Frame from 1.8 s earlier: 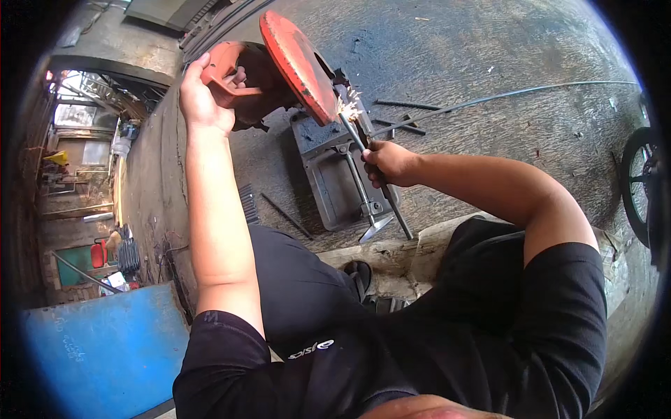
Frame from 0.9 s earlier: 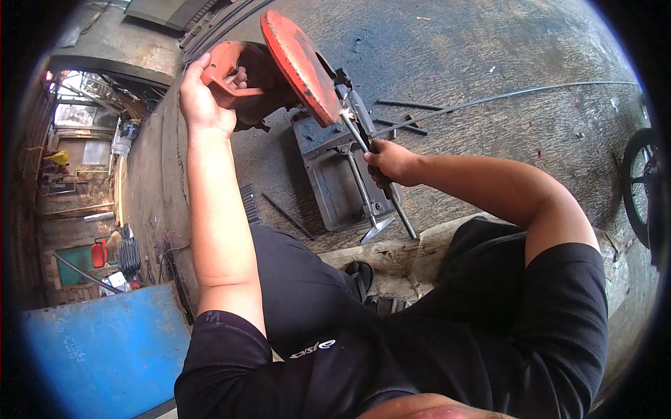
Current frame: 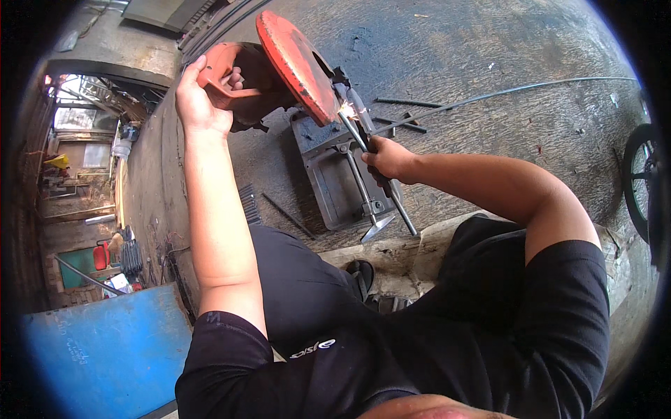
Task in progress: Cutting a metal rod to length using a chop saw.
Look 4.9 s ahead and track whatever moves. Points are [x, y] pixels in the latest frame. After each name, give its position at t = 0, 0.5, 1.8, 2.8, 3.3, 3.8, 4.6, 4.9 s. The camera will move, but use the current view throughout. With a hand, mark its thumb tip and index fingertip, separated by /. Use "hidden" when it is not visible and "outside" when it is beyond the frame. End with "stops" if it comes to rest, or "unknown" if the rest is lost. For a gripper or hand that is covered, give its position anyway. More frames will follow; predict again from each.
short steel rod: [380, 172] [378, 171] [377, 172] [373, 174] [368, 177] [371, 176] [377, 174] [391, 160]
right hand: [363, 157]/[367, 157] [361, 158]/[366, 156] [358, 161]/[365, 155] [360, 157]/[361, 166] [355, 162]/[358, 166] [356, 162]/[361, 163] [364, 159]/[364, 162] [375, 141]/[373, 151]

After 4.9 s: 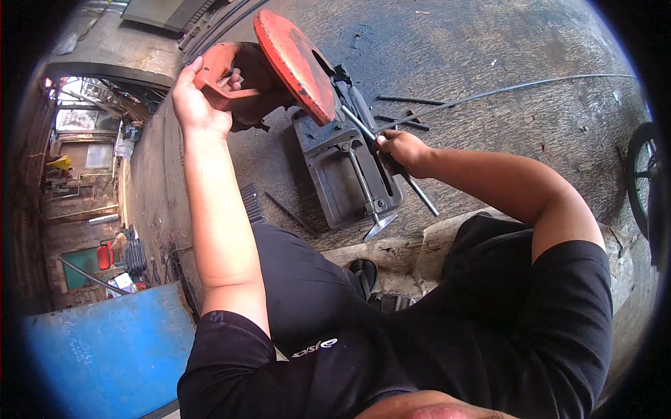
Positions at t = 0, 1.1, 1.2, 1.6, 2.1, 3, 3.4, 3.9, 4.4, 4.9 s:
short steel rod: [393, 158] [385, 167] [385, 167] [387, 167] [384, 170] [383, 169] [388, 160] [393, 155] [391, 161] [388, 160]
right hand: [377, 139]/[375, 149] [364, 147]/[369, 151] [362, 148]/[369, 152] [365, 156]/[373, 149] [364, 158]/[371, 152] [369, 151]/[369, 157] [372, 144]/[372, 154] [370, 142]/[377, 144] stops

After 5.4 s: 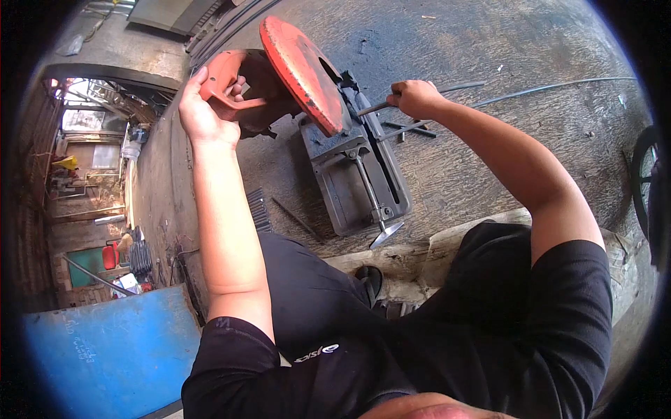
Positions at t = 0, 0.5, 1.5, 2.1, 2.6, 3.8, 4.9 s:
right hand: [389, 101]/[396, 99] [376, 106]/[384, 104] stops

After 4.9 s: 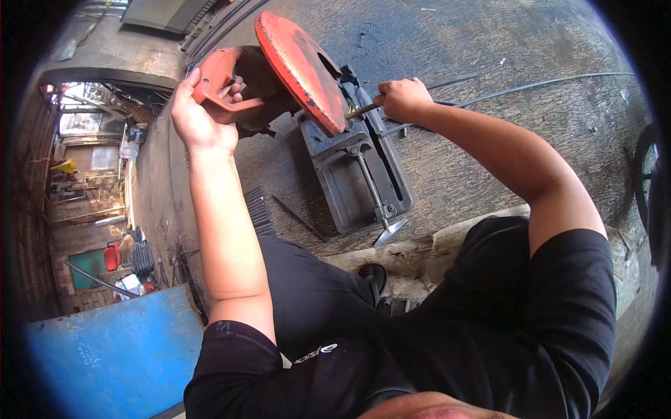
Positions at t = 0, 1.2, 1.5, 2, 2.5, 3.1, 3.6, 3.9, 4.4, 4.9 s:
short steel rod: [412, 91] [410, 89] [410, 88] [410, 88] [412, 90] [410, 117] [289, 195] [214, 257] [246, 229] [238, 228]
orange chop saw head: [280, 82] [280, 81] [280, 82] [280, 82] [280, 82] [278, 85] [262, 97] stops
left hand: [193, 73]/[219, 65] [194, 73]/[219, 64] [194, 72]/[219, 64] [194, 72]/[219, 65] [194, 73]/[219, 64] [188, 81]/[219, 70] [191, 215]/[225, 172] [181, 285]/[205, 249] [192, 225]/[200, 212] [209, 229]/[202, 211]

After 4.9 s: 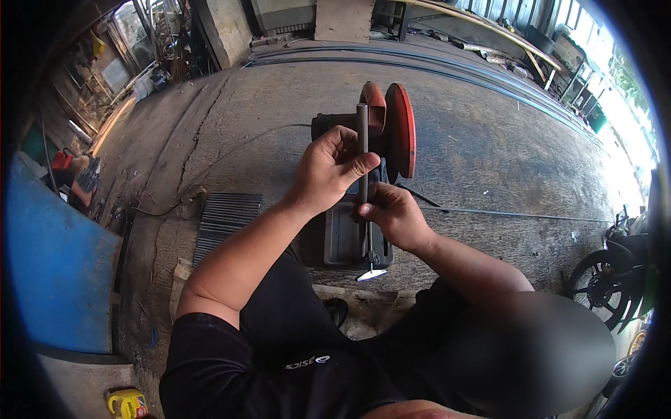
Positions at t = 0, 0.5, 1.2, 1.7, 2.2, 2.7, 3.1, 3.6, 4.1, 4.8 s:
short steel rod: [363, 178] [367, 177] [395, 166] [370, 186] [359, 188] [346, 198] [351, 197] [349, 198] [347, 198] [343, 207]
left hand: [374, 160]/[365, 150] [373, 160]/[371, 153] [364, 151]/[362, 180] [375, 163]/[370, 161] [286, 104]/[354, 111] [272, 105]/[364, 112] [262, 106]/[319, 109] [289, 110]/[368, 122] [284, 111]/[369, 124] [275, 110]/[363, 117]
right hand: [360, 209]/[358, 207] [365, 206]/[353, 204] [386, 175]/[380, 173] [363, 201]/[371, 200] [356, 214]/[351, 206] [347, 223]/[336, 212] [352, 223]/[348, 215] [349, 226]/[343, 214] [347, 224]/[342, 215] [344, 236]/[342, 223]

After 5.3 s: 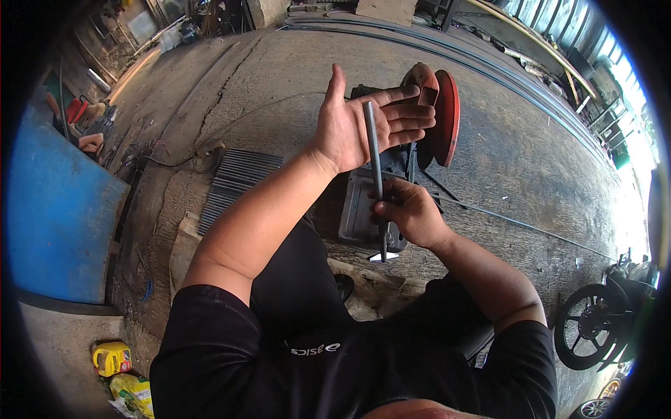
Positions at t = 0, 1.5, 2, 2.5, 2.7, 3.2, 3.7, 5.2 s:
short steel rod: [377, 181] [405, 161] [363, 141] [260, 126] [221, 133] [209, 212] [234, 208] [233, 250]
left hand: [329, 67]/[420, 95] [333, 80]/[357, 86] [365, 127]/[357, 128] [239, 97]/[233, 106] [200, 111]/[193, 118] [200, 204]/[199, 209] [226, 200]/[225, 207] [219, 242]/[221, 249]
right hand: [377, 208]/[372, 198] [401, 163]/[397, 168] [359, 161]/[363, 155] [274, 154]/[280, 138] [234, 158]/[240, 142] [227, 218]/[227, 214] [248, 211]/[247, 209] [255, 248]/[255, 245]

